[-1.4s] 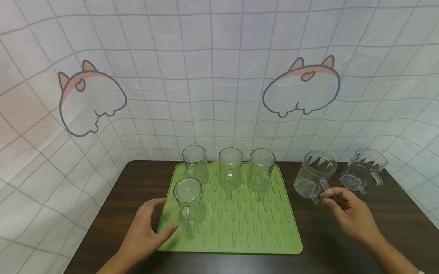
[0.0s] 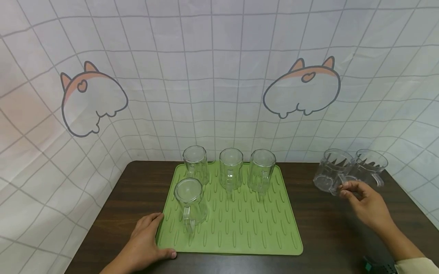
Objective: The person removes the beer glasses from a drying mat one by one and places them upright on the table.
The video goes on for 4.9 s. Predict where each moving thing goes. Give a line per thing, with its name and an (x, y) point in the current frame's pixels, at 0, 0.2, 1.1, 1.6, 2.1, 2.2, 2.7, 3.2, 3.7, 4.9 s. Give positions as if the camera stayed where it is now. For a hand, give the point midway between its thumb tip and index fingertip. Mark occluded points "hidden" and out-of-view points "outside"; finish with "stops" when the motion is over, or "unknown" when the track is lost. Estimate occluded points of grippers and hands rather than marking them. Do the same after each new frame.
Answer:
right hand: (336, 188) (338, 187) (346, 186) (355, 185) (333, 182) (323, 183) (285, 187) (257, 198) (236, 206) (203, 223)

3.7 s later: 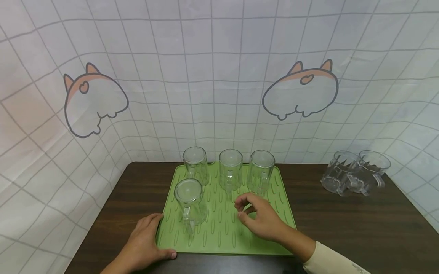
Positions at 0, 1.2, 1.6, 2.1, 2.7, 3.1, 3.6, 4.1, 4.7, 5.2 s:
clear glass beer mug: (191, 202) (191, 202) (191, 202) (191, 202) (191, 201) (193, 201) (208, 199) (227, 197) (245, 197) (249, 198)
left hand: (172, 229) (173, 229) (173, 229) (172, 229) (172, 229) (172, 229) (172, 229) (173, 229) (173, 229) (186, 215)
right hand: (235, 206) (203, 223) (194, 229) (191, 226) (190, 225) (196, 226) (210, 225) (229, 221) (246, 222) (251, 224)

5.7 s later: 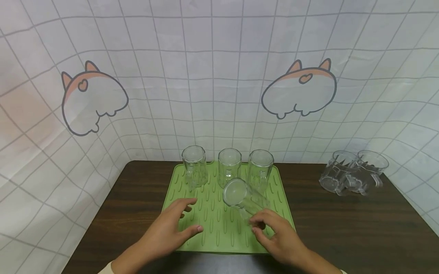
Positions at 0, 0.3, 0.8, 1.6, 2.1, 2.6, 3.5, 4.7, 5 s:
left hand: (201, 209) (211, 204) (223, 196) (229, 194) (226, 197) (223, 198) (225, 203) (230, 210) (232, 212)
right hand: (249, 222) (248, 222) (248, 223) (248, 224) (254, 216) (261, 212) (259, 214) (249, 223) (248, 226)

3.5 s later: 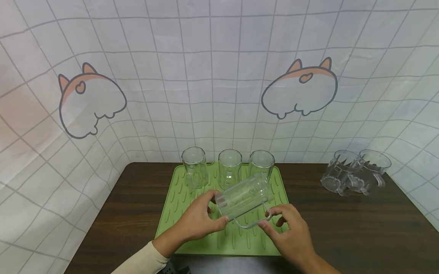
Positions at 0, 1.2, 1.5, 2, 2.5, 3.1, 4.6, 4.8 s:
clear glass beer mug: (243, 199) (241, 201) (241, 203) (244, 203) (263, 198) (285, 189) (314, 174) (313, 174)
left hand: (226, 205) (231, 212) (233, 213) (234, 213) (220, 213) (191, 217) (171, 228) (170, 228)
right hand: (260, 215) (250, 225) (250, 228) (254, 229) (270, 224) (293, 216) (318, 192) (317, 191)

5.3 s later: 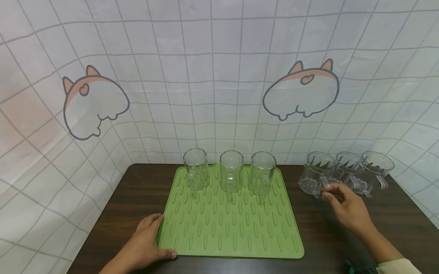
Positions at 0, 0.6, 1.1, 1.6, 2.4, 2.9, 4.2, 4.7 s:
clear glass beer mug: (261, 174) (261, 174) (261, 174) (261, 174) (261, 174) (261, 174) (268, 184) (266, 187)
left hand: (172, 229) (172, 229) (172, 229) (172, 229) (172, 229) (172, 229) (175, 229) (188, 220)
right hand: (320, 190) (323, 189) (325, 186) (294, 187) (268, 186) (262, 189) (270, 204) (269, 208)

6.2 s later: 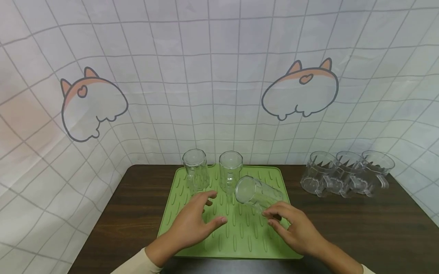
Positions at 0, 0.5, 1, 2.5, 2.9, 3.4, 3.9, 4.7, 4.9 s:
clear glass beer mug: (259, 195) (256, 198) (254, 200) (251, 196) (250, 195) (251, 196) (253, 197) (255, 200) (255, 201)
left hand: (222, 201) (233, 195) (238, 192) (232, 197) (232, 199) (233, 200) (236, 202) (240, 211) (241, 212)
right hand: (263, 215) (261, 219) (258, 222) (269, 208) (269, 211) (269, 216) (271, 215) (267, 216) (265, 217)

